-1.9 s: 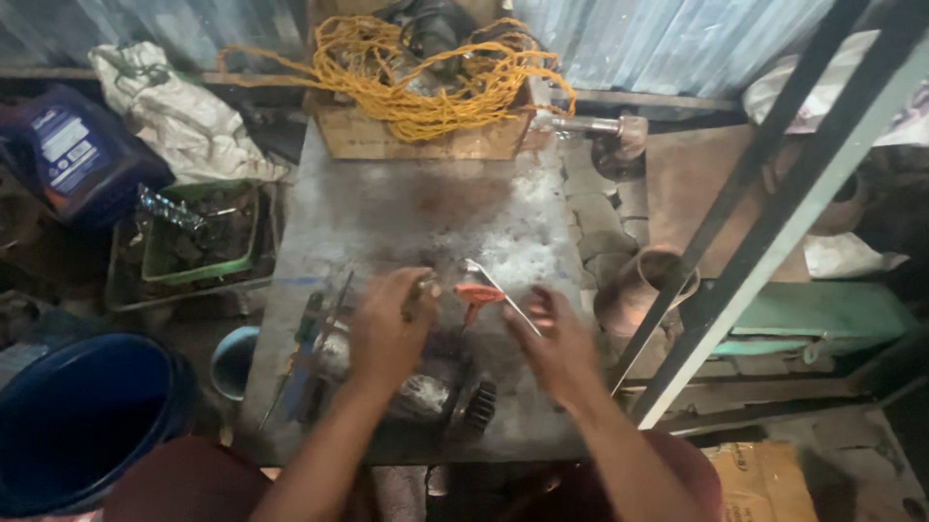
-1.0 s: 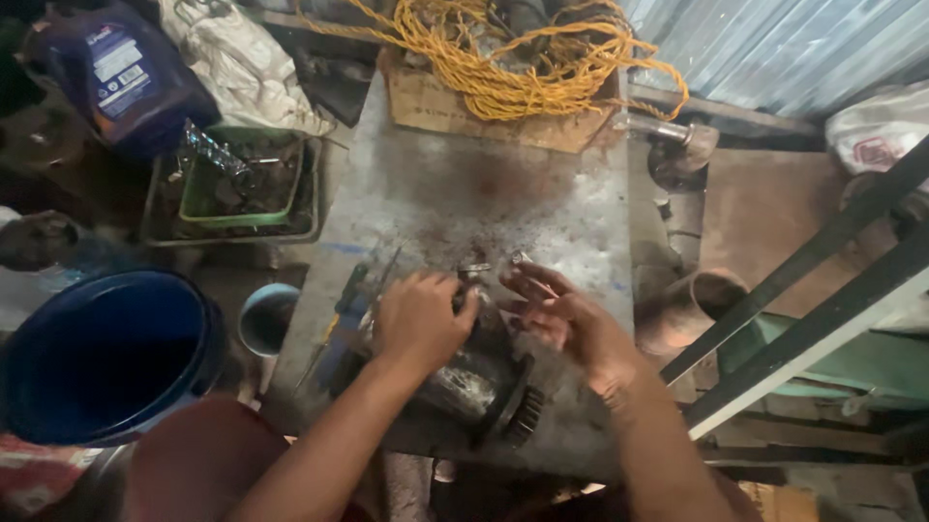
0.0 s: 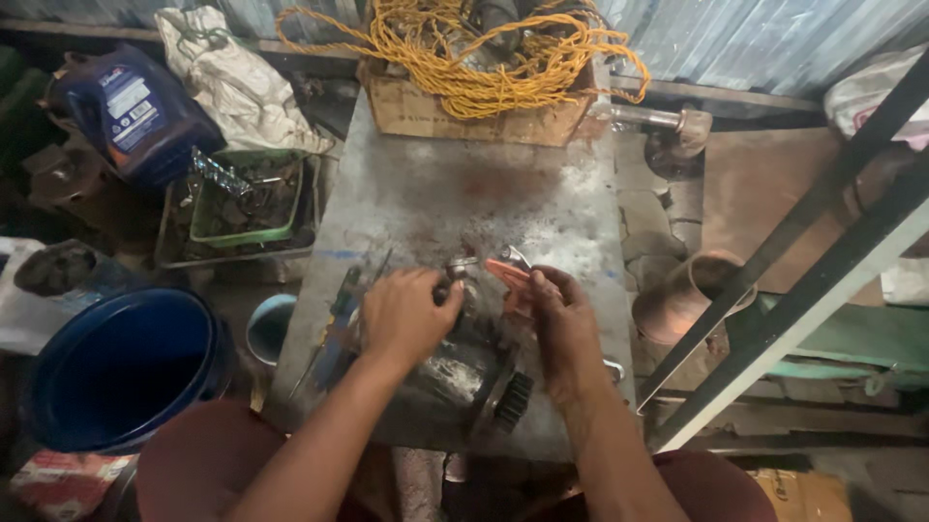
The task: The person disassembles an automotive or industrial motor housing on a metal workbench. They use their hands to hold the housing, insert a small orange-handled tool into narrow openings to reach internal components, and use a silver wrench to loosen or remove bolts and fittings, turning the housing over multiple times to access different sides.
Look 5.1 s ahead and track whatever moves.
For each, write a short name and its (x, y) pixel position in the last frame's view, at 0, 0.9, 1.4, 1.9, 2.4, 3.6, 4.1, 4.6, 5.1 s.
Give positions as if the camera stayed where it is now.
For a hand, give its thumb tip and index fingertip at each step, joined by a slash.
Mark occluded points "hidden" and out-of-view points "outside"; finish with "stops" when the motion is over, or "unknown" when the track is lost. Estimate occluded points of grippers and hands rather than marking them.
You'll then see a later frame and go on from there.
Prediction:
orange T-handle key: (512, 277) (521, 283) (512, 274) (524, 279) (518, 279) (499, 251) (484, 246) (484, 246) (495, 252)
left hand: (459, 286)/(439, 280) (458, 287)/(436, 279) (457, 284)/(437, 286) (457, 281)/(437, 276) (455, 283)/(438, 282) (454, 283)/(442, 281) (453, 279)/(441, 275) (452, 271)/(448, 266) (475, 241)/(475, 230)
right hand: (540, 276)/(532, 266) (498, 273)/(504, 253) (530, 269)/(524, 268) (509, 271)/(514, 260) (545, 271)/(519, 269) (506, 248)/(499, 246) (489, 250)/(488, 231) (488, 252)/(486, 233) (528, 255)/(534, 227)

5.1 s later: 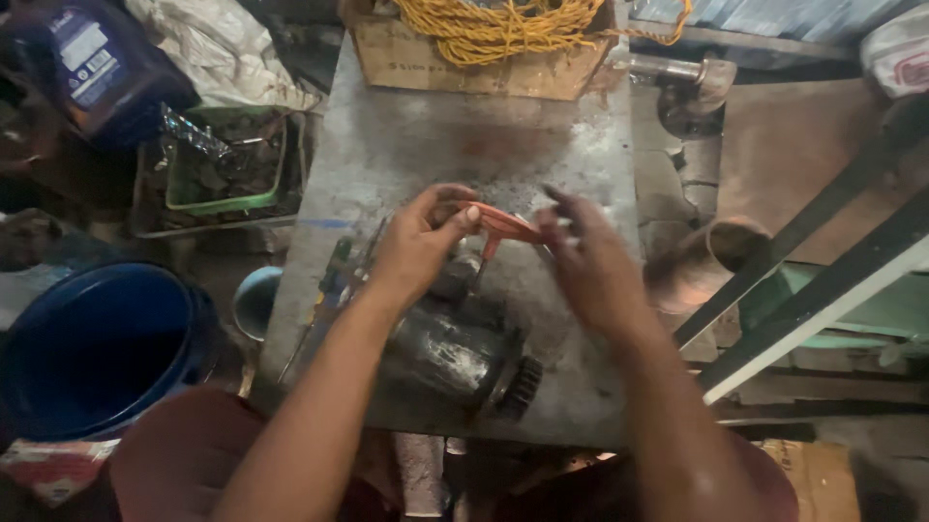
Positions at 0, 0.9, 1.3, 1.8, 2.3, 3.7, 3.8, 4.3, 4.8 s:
orange T-handle key: (498, 225) (518, 220) (521, 219) (511, 214) (514, 210) (512, 212) (516, 212) stops
silver ring wrench: hidden (617, 215) (611, 179) (508, 220) (529, 201) (511, 173) (512, 212) (535, 174) (518, 205)
left hand: (476, 213)/(475, 200) (500, 219)/(498, 196) (503, 217)/(498, 195) stops
right hand: (537, 230)/(542, 197) (665, 253)/(666, 240) (637, 148)/(655, 155) (494, 234)/(511, 235) (502, 226)/(520, 212) (522, 168)/(525, 194) (511, 174)/(519, 200) (558, 150)/(554, 180) (549, 161)/(545, 193)

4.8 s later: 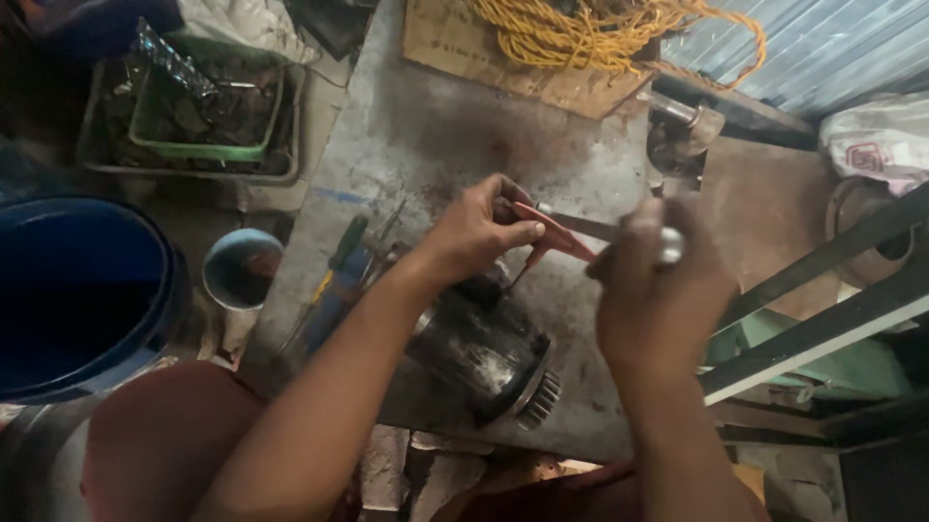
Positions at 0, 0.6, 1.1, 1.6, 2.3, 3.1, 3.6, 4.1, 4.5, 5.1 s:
metal motor housing with gear and pipe: (478, 341) (478, 341) (478, 341) (478, 341) (478, 341) (478, 341) (478, 341) (478, 341) (434, 333) (453, 318)
orange T-handle key: (549, 235) (553, 238) (548, 235) (549, 231) (548, 234) (556, 237) (550, 229) (579, 254) (572, 305) (584, 299)
silver ring wrench: (598, 229) (696, 257) (650, 284) (625, 259) (653, 246) (628, 318) (583, 335) (581, 326) stops
left hand: (540, 226)/(529, 204) (543, 265)/(534, 198) (537, 261)/(536, 205) (541, 262)/(537, 199) (542, 262)/(529, 181) (541, 269)/(534, 194) (535, 259)/(538, 202) (562, 292)/(566, 173) (518, 246)/(487, 226) (497, 213)/(464, 199)
right hand: (651, 196)/(629, 223) (747, 234)/(747, 244) (644, 264)/(626, 281) (613, 228)/(596, 238) (627, 208)/(608, 230) (622, 298)/(603, 297) (591, 383)/(585, 329) (592, 285)/(594, 257) (569, 324)/(575, 305) (579, 331)/(598, 308)

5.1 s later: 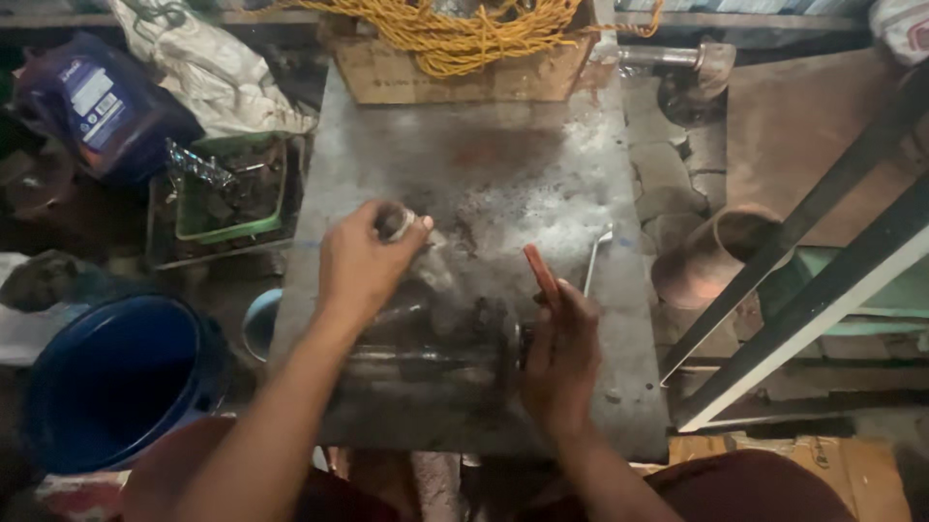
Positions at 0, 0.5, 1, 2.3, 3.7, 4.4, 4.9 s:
metal motor housing with gear and pipe: (428, 331) (443, 331) (446, 329) (426, 303) (457, 316) stops
orange T-handle key: (544, 281) (557, 299) (576, 287) (421, 277) (450, 289) stops
silver ring wrench: (586, 293) (586, 293) (586, 293) (586, 293) (562, 308) (670, 293) (506, 283)
left hand: (428, 221)/(401, 216) (423, 282)/(387, 251) (424, 261)/(388, 219) (422, 230)/(398, 174) (426, 303)/(429, 281) (430, 297)/(431, 275) (436, 306)/(433, 279)
right hand: (547, 316)/(560, 287) (555, 327)/(568, 299) (579, 312)/(592, 284) (449, 293)/(434, 258) (527, 365)/(563, 324) (618, 352)/(615, 336) (519, 396)/(524, 326)

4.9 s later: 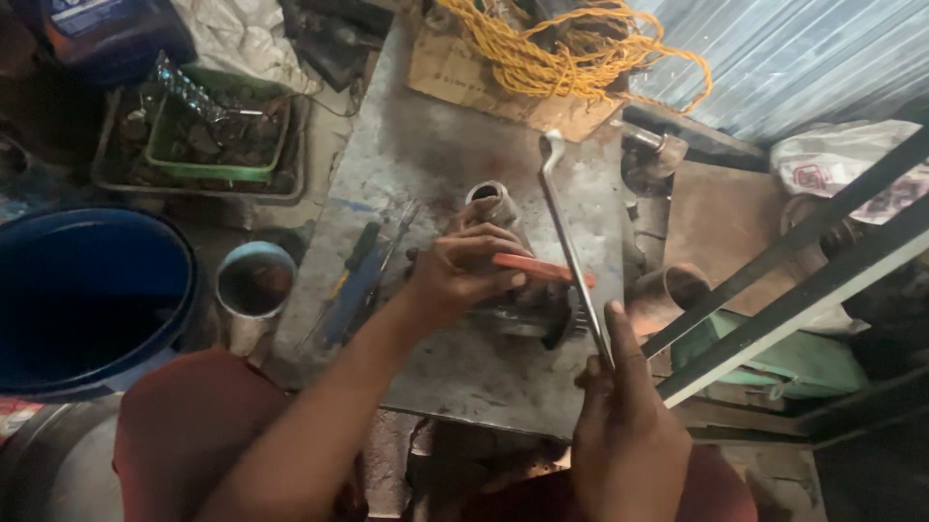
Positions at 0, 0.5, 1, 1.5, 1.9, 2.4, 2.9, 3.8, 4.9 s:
orange T-handle key: (541, 270) (546, 271) (546, 271) (549, 273) (552, 277) (548, 281) (549, 282) (549, 281) (564, 256)
silver ring wrench: (579, 280) (575, 284) (590, 262) (558, 279) (620, 325) (597, 377) (592, 396) (580, 401) (593, 404)
left hand: (522, 285)/(525, 263) (525, 284)/(529, 261) (528, 283)/(530, 263) (525, 285)/(528, 264) (548, 291)/(534, 256) (550, 294)/(527, 270) (551, 299)/(530, 271) (550, 296)/(526, 271) (556, 266)/(549, 241)
right hand: (600, 368)/(620, 310) (601, 354)/(600, 309) (599, 356)/(605, 307) (593, 366)/(595, 304) (628, 408)/(615, 386) (599, 457)/(597, 394) (584, 486)/(591, 426) (581, 498)/(578, 435) (579, 480)/(594, 428)

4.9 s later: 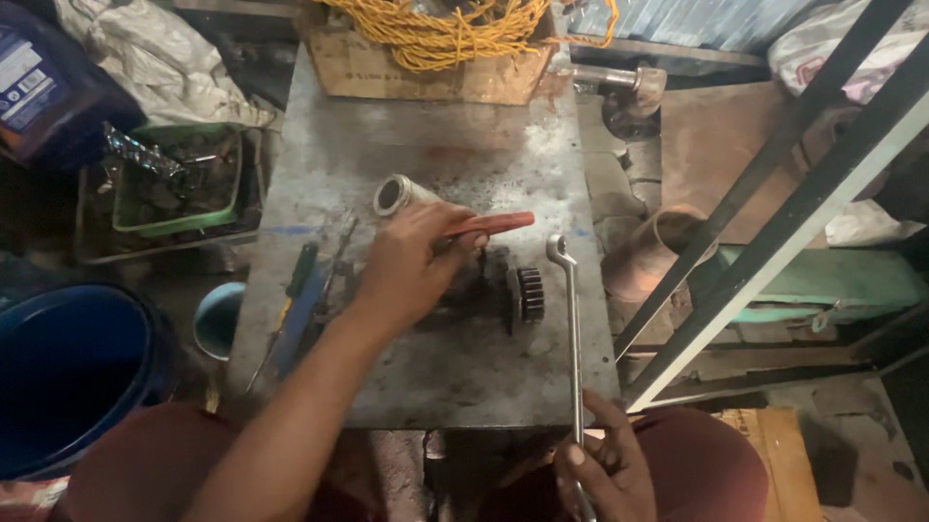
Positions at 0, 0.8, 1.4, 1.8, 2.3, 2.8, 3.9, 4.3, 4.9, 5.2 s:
silver ring wrench: (575, 370) (580, 338) (495, 218) (491, 229) (480, 224) (504, 153) (530, 166) (474, 223) (573, 196) (544, 235)
left hand: (476, 239)/(464, 214) (476, 238)/(472, 210) (474, 243)/(468, 221) (479, 239)/(466, 234) (480, 235)/(458, 236) (481, 239)/(462, 238) (481, 236)/(464, 237) (480, 236)/(470, 227) (481, 239)/(462, 236) (482, 239)/(461, 230)
right hand: (570, 452)/(584, 394) (570, 430)/(595, 377) (517, 318)/(509, 263) (523, 297)/(511, 248) (530, 293)/(518, 243) (546, 271)/(531, 217) (549, 261)/(552, 236) (526, 255)/(538, 249) (590, 251)/(580, 252) (553, 260)/(540, 266)

